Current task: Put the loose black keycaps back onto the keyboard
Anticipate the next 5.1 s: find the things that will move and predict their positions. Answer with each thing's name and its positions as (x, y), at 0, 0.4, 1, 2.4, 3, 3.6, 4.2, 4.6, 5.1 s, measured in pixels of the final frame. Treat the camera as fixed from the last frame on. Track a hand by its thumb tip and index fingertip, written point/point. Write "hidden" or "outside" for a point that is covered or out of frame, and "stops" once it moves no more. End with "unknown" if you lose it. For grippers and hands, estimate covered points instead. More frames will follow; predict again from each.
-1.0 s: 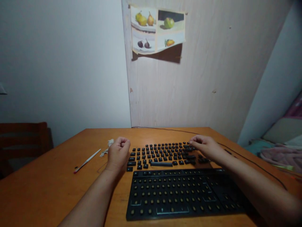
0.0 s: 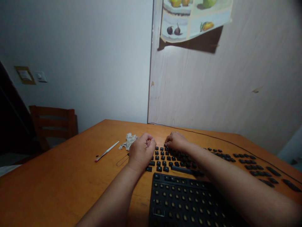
small black keycap: (166, 146) (166, 145) (166, 146) (181, 176) (179, 178) stops
left hand: (152, 141)/(152, 144) (153, 141)/(152, 145) (153, 141)/(152, 144) (160, 145)/(160, 147) (161, 146)/(161, 148) (164, 149)/(164, 149) (167, 153)/(167, 154) (167, 160)/(169, 161) (168, 159)/(169, 160)
right hand: (167, 145)/(167, 144) (166, 145)/(166, 145) (166, 145)/(166, 145) (184, 178)/(185, 179) (182, 180)/(183, 183) (182, 180)/(184, 184) (182, 181)/(182, 184) (182, 180)/(187, 186) (183, 180)/(187, 186)

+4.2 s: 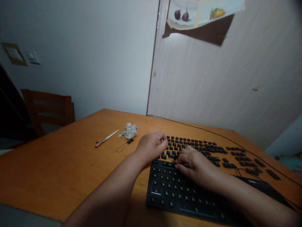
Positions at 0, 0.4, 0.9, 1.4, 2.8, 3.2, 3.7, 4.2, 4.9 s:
right hand: (178, 167)/(178, 169) (178, 166)/(183, 171) (179, 166)/(182, 171) (178, 167)/(181, 171) (184, 171)/(180, 176) (184, 171)/(180, 175) (179, 172)/(172, 172) (179, 170)/(174, 173) (174, 170)/(168, 172)

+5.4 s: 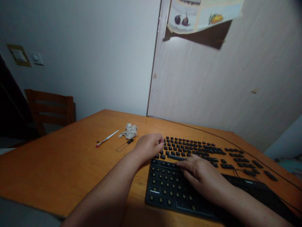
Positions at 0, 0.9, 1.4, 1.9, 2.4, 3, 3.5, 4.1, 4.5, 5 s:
small black keycap: hidden hidden (169, 137) (168, 138) (168, 138) (173, 139) (183, 157) (179, 164) stops
left hand: (162, 144)/(162, 144) (159, 141)/(159, 142) (158, 140)/(158, 141) (158, 140)/(158, 141) (159, 140)/(158, 142) (160, 140)/(160, 142) (165, 146)/(164, 146) (166, 149)/(166, 150) (167, 150)/(167, 152) (172, 156)/(173, 158)
right hand: (184, 170)/(178, 172) (181, 141)/(179, 142) (170, 137)/(170, 136) (168, 137)/(168, 136) (168, 137)/(168, 137) (174, 138)/(174, 139) (185, 157)/(185, 159) (182, 166)/(182, 169) stops

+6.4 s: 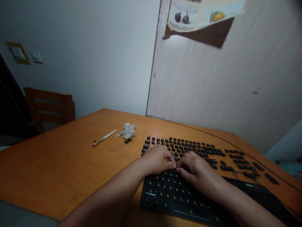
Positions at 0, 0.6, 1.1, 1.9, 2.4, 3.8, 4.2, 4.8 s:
left hand: (177, 166)/(175, 167) (176, 167)/(174, 168) (175, 166)/(173, 167) (172, 163)/(173, 167) (176, 166)/(173, 168) (168, 151)/(167, 155) (163, 142)/(161, 147) (158, 137)/(158, 141)
right hand: (181, 170)/(179, 172) (180, 169)/(181, 173) (180, 169)/(181, 173) (180, 167)/(180, 171) (180, 169)/(179, 171) (189, 174)/(180, 174) (188, 177)/(182, 181) (189, 175)/(183, 180)

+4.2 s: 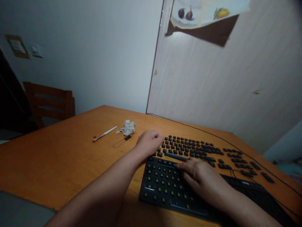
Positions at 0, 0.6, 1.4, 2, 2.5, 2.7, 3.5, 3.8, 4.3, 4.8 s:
left hand: (162, 139)/(160, 145) (158, 135)/(158, 139) (154, 115)/(154, 117) (148, 116)/(146, 117) (153, 120)/(152, 122) (155, 121)/(153, 123) (158, 121)/(157, 122) (159, 122)/(159, 123) stops
right hand: (187, 174)/(180, 178) (187, 172)/(182, 177) (206, 148)/(196, 143) (210, 144)/(201, 139) (210, 141)/(202, 138) (209, 140)/(203, 137) (177, 136)/(174, 136) (172, 136)/(171, 135) stops

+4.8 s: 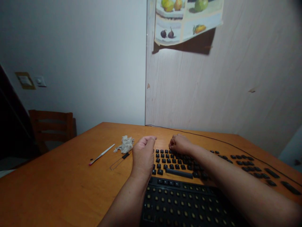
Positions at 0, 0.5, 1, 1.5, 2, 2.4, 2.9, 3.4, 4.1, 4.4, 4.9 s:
small black keycap: (170, 149) (173, 149) (186, 172) (186, 181) (186, 183) (186, 184) (185, 184) (186, 184) (189, 181) (189, 180) (187, 184)
left hand: (155, 138)/(156, 139) (156, 139)/(158, 139) (169, 150)/(169, 158) (176, 166)/(177, 172) (177, 168)/(177, 174) (177, 170)/(176, 177) (178, 170)/(175, 179) (177, 172)/(176, 180) (178, 173)/(178, 179) (178, 175)/(180, 180) (180, 179)/(182, 182)
right hand: (172, 148)/(171, 148) (175, 146)/(175, 148) (190, 173)/(191, 175) (192, 183)/(190, 185) (191, 185)/(190, 187) (191, 188)/(189, 190) (191, 187)/(190, 191) (191, 186)/(193, 191) (192, 183)/(192, 189) (193, 182)/(192, 187) (193, 186)/(190, 189)

